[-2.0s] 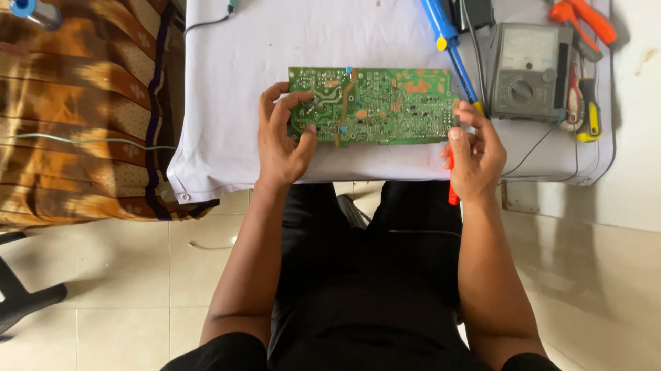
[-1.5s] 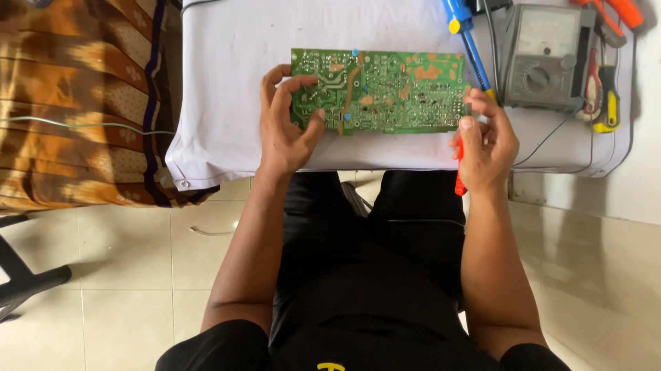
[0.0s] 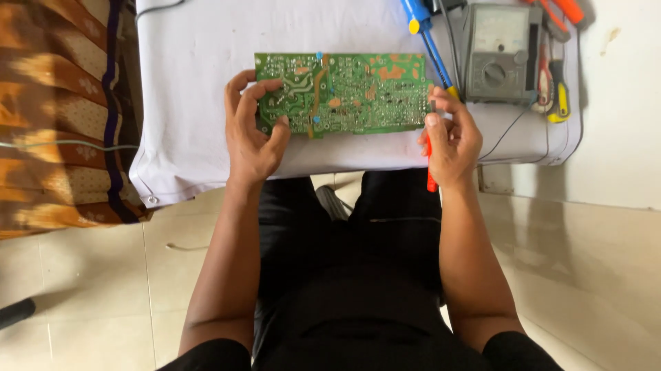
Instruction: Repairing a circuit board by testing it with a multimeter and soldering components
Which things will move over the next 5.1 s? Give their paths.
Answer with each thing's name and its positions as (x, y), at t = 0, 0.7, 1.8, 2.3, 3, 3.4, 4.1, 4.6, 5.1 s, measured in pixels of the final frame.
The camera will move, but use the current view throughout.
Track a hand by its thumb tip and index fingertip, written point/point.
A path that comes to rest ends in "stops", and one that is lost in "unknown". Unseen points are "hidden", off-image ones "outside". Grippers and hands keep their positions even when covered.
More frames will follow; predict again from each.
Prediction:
large green circuit board: (342, 94) (343, 93) (326, 96) (327, 94) (326, 94) (324, 96) (332, 96) (352, 111) (355, 118)
red utility knife: (429, 150) (431, 149) (433, 152) (432, 151) (429, 150) (429, 150) (431, 151) (437, 145) outside
left hand: (283, 121)/(279, 86) (283, 122)/(279, 87) (261, 120)/(247, 93) (258, 114)/(250, 86) (260, 114)/(251, 85) (259, 116)/(247, 87) (258, 114)/(246, 90) (252, 108)/(256, 94) (255, 103)/(252, 92)
right hand: (435, 113)/(434, 101) (434, 115)/(435, 101) (434, 111)/(431, 94) (430, 114)/(427, 97) (431, 116)/(427, 100) (430, 114)/(427, 99) (430, 113)/(427, 100) (442, 104)/(436, 94) outside

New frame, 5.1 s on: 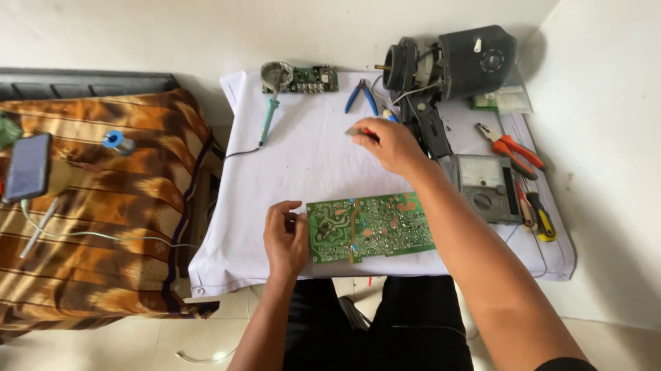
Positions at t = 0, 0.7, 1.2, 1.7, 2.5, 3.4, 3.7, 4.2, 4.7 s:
red utility knife: (370, 135) (380, 163) (380, 163) (380, 163) hidden hidden hidden hidden hidden
teal soldering iron: (272, 106) (273, 104) (168, 88) (312, 172) (586, 332) (472, 348) (468, 349) (466, 357) (460, 359)
left hand: (299, 214)/(299, 206) (278, 115)/(261, 108) (176, 111)/(167, 102) unknown
right hand: (354, 137)/(356, 128) (440, 309)/(434, 297) (462, 339)/(454, 330) (408, 338)/(403, 321) outside/(593, 359) (502, 366)/(494, 354) (498, 367)/(492, 357) outside outside

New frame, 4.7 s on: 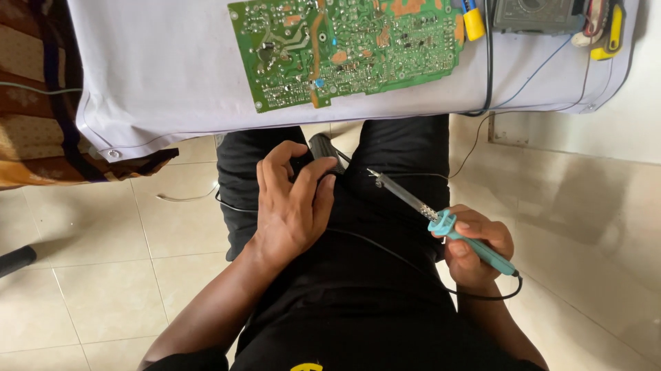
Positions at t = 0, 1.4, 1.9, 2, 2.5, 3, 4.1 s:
teal soldering iron: (443, 224) (425, 224) (454, 202) (450, 201) (447, 203) (446, 202) (450, 211)
left hand: (326, 178)/(335, 156) (316, 184)/(348, 158) (366, 204)/(343, 199) (366, 203)/(368, 185) (349, 189)/(324, 193) (354, 195)/(364, 171) (343, 194)/(367, 182)
right hand: (453, 242)/(457, 231) (438, 241)/(431, 245) (480, 209)/(469, 202) (476, 205)/(465, 205) (474, 201)/(466, 215) (473, 198)/(464, 215) (473, 218)/(467, 210)

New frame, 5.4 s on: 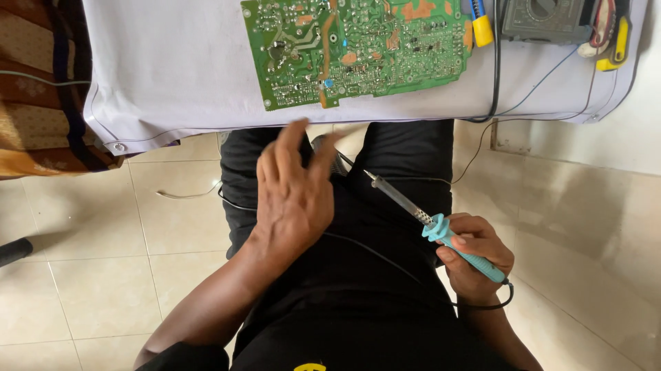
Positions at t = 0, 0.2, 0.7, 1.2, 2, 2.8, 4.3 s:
teal soldering iron: (437, 229) (469, 240) (458, 215) (458, 191) (463, 193) (453, 193) (439, 193)
blue spool of solder wire: hidden hidden hidden outside outside (363, 201) (394, 211)
left hand: (320, 164)/(345, 143) (320, 146)/(299, 160) (257, 98)/(248, 116) (198, 79)/(215, 106) outside (350, 215)/(346, 186) (370, 222)/(366, 173)
right hand: (444, 252)/(458, 242) (477, 262)/(486, 244) (478, 234)/(479, 220) (484, 218)/(478, 197) (482, 215)/(479, 198) (415, 243)/(450, 226) (395, 233)/(432, 217)

